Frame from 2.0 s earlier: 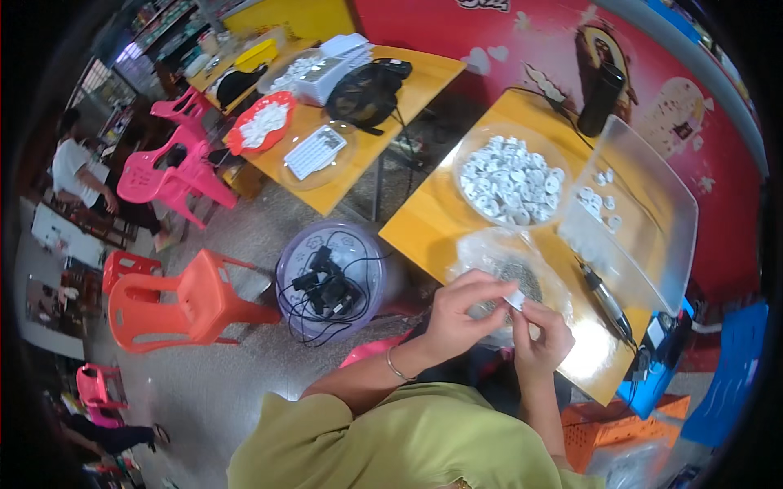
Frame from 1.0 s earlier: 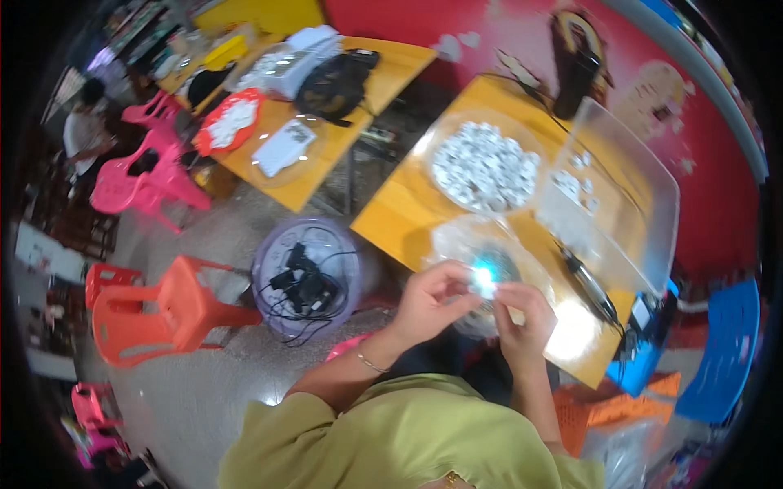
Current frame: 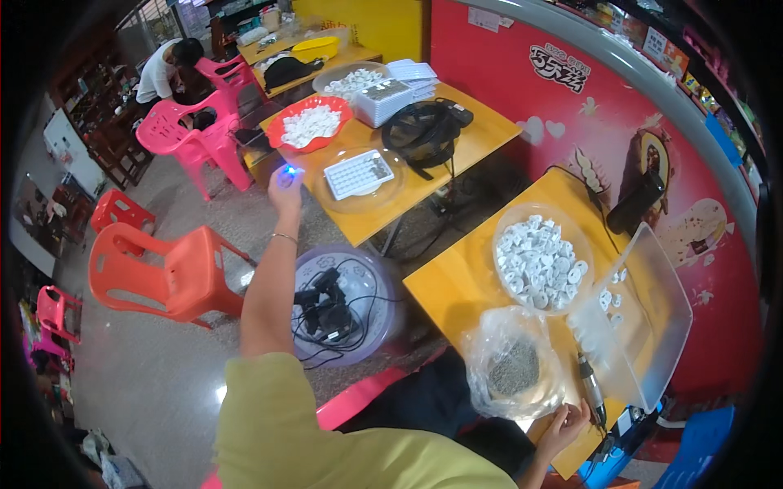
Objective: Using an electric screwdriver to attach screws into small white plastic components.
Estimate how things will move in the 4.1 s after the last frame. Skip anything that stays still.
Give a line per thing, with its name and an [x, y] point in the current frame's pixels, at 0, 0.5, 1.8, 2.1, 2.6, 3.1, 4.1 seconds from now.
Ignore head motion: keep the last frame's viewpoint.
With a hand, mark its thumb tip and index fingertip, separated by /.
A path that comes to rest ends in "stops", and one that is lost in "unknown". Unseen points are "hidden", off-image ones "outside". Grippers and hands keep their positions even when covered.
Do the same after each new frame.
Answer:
small white plastic LED component: [291, 172] [308, 163] stops
left hand: [305, 168]/[292, 163] [311, 168]/[303, 156] [459, 356]/[461, 338] [463, 337]/[461, 334] [445, 442]/[470, 418] unknown
right hand: [569, 405]/[586, 397] [568, 405]/[585, 396] [565, 398]/[571, 394] [569, 399]/[574, 397] [609, 447]/[620, 442] unknown

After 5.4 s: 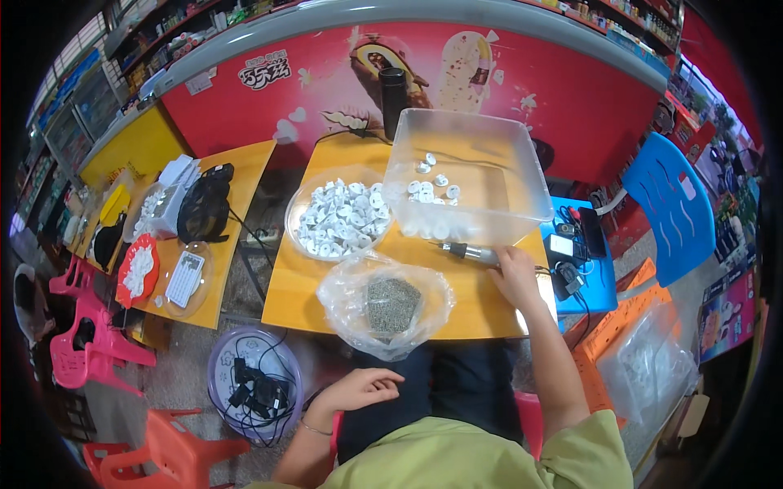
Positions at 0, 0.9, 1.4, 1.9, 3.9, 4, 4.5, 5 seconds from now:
silver and black electric screwdriver: [485, 256] [478, 314] [506, 312] [520, 268] [508, 272] stops
left hand: [396, 391]/[403, 379] [460, 332]/[458, 299] [480, 345]/[474, 310] [354, 239]/[347, 214] [374, 291]/[382, 272] [373, 290]/[381, 272] [360, 284]/[377, 269] [368, 289]/[382, 273]
right hand: [498, 267]/[501, 246] [496, 322]/[488, 299] [520, 308]/[501, 279] [562, 229]/[537, 221] [548, 237]/[529, 232] [548, 237]/[529, 232] [548, 237]/[528, 234] [557, 233]/[533, 227]

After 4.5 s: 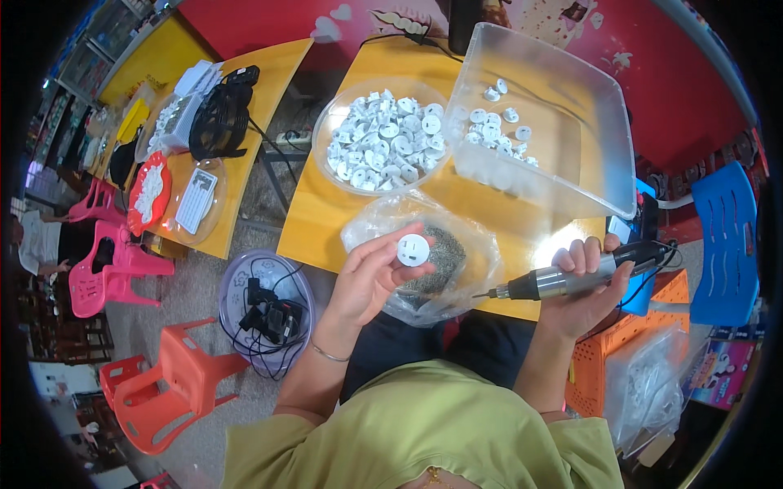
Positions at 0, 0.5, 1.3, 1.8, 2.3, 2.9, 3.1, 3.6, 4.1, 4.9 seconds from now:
silver and black electric screwdriver: [575, 278] [578, 276] [580, 269] [586, 278] [586, 273] [598, 276] [594, 278] stops
small white plastic disc component: [412, 249] [421, 256] [446, 273] [447, 273] [449, 276] [467, 288] stops
left hand: [396, 241]/[420, 222] [405, 250]/[425, 229] [436, 273]/[450, 249] [436, 270]/[450, 249] [440, 275]/[452, 253] [460, 291]/[469, 268] [461, 291]/[470, 267] [464, 292]/[471, 267] [469, 294]/[475, 269] [470, 296]/[475, 274]
right hand: [634, 259]/[613, 242] [647, 264]/[623, 240] [657, 259]/[633, 192] [664, 274]/[635, 197] [661, 267]/[631, 202] [683, 295]/[660, 210] [679, 295]/[654, 212] [674, 292]/[651, 211] [666, 282]/[645, 219] [657, 272]/[640, 216]

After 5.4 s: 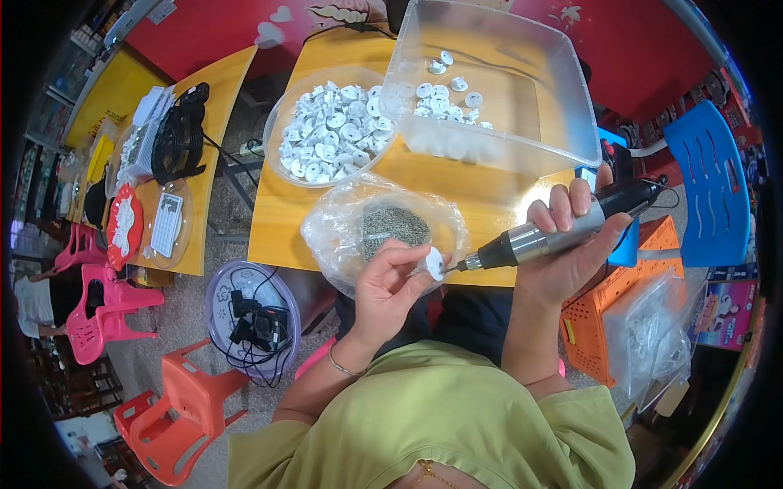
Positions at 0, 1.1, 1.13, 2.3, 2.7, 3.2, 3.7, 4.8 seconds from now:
silver and black electric screwdriver: [558, 231] [578, 225] [579, 225] [574, 206] [574, 207] [588, 212] [570, 216] [574, 216]
small white plastic disc component: [434, 263] [433, 261] [433, 263] [254, 218] [174, 247] [434, 256] [433, 263] [445, 267]
left hand: [433, 273]/[433, 249] [432, 271]/[429, 245] [433, 272]/[430, 245] [247, 224]/[232, 207] [172, 252]/[163, 246] [417, 257]/[429, 230] [425, 266]/[431, 240] [437, 274]/[441, 246]
right hand: [633, 220]/[605, 160] [660, 220]/[630, 162] [660, 219]/[630, 162] [640, 186]/[614, 130] [637, 184]/[611, 129] [654, 189]/[628, 127] [657, 190]/[625, 122] [660, 201]/[628, 133]

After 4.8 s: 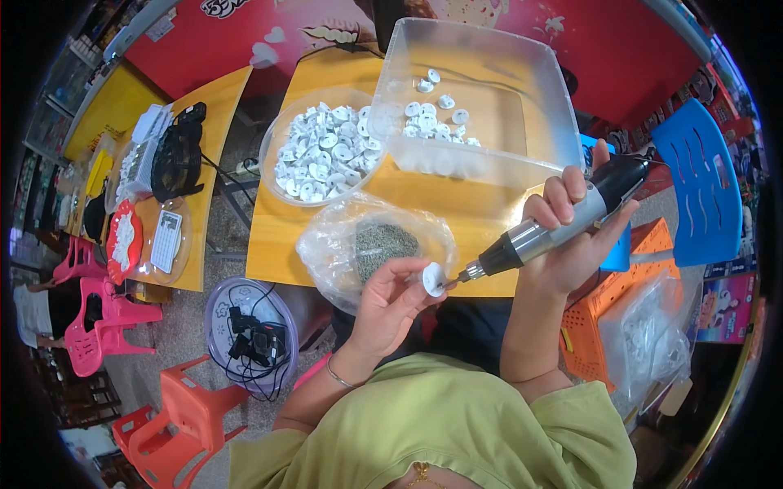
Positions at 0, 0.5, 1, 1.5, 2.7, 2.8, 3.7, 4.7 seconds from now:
silver and black electric screwdriver: [554, 225] [552, 231] [550, 236] [547, 241] [542, 245] [545, 246] [562, 251] [467, 239]

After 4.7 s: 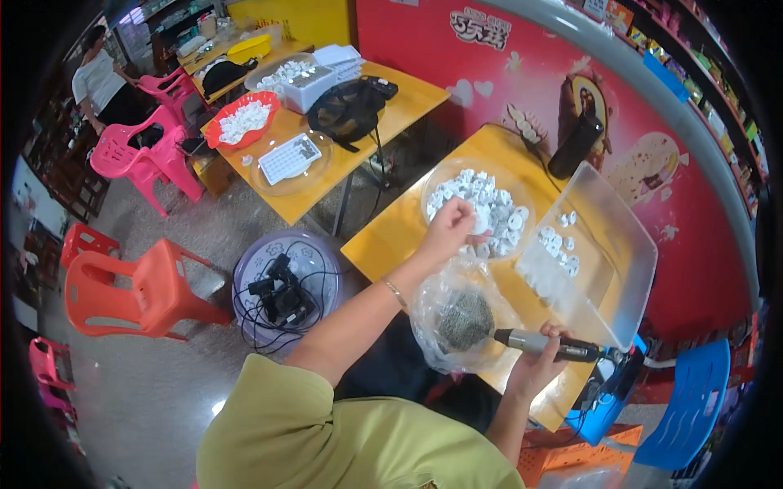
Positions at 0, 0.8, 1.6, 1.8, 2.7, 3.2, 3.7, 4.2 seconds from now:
silver and black electric screwdriver: [538, 344] [547, 343] [539, 349] [530, 340] [515, 377] [511, 384] stops
left hand: [477, 220]/[477, 215] [476, 335]/[487, 321] [499, 352]/[506, 332] [492, 341]/[497, 321] [474, 333]/[490, 311] [472, 328]/[479, 321] stops
right hand: [556, 336]/[571, 327] [565, 337]/[581, 330] [574, 352]/[567, 336] [526, 365]/[534, 345] [512, 392]/[518, 360] [506, 396]/[514, 366] stops

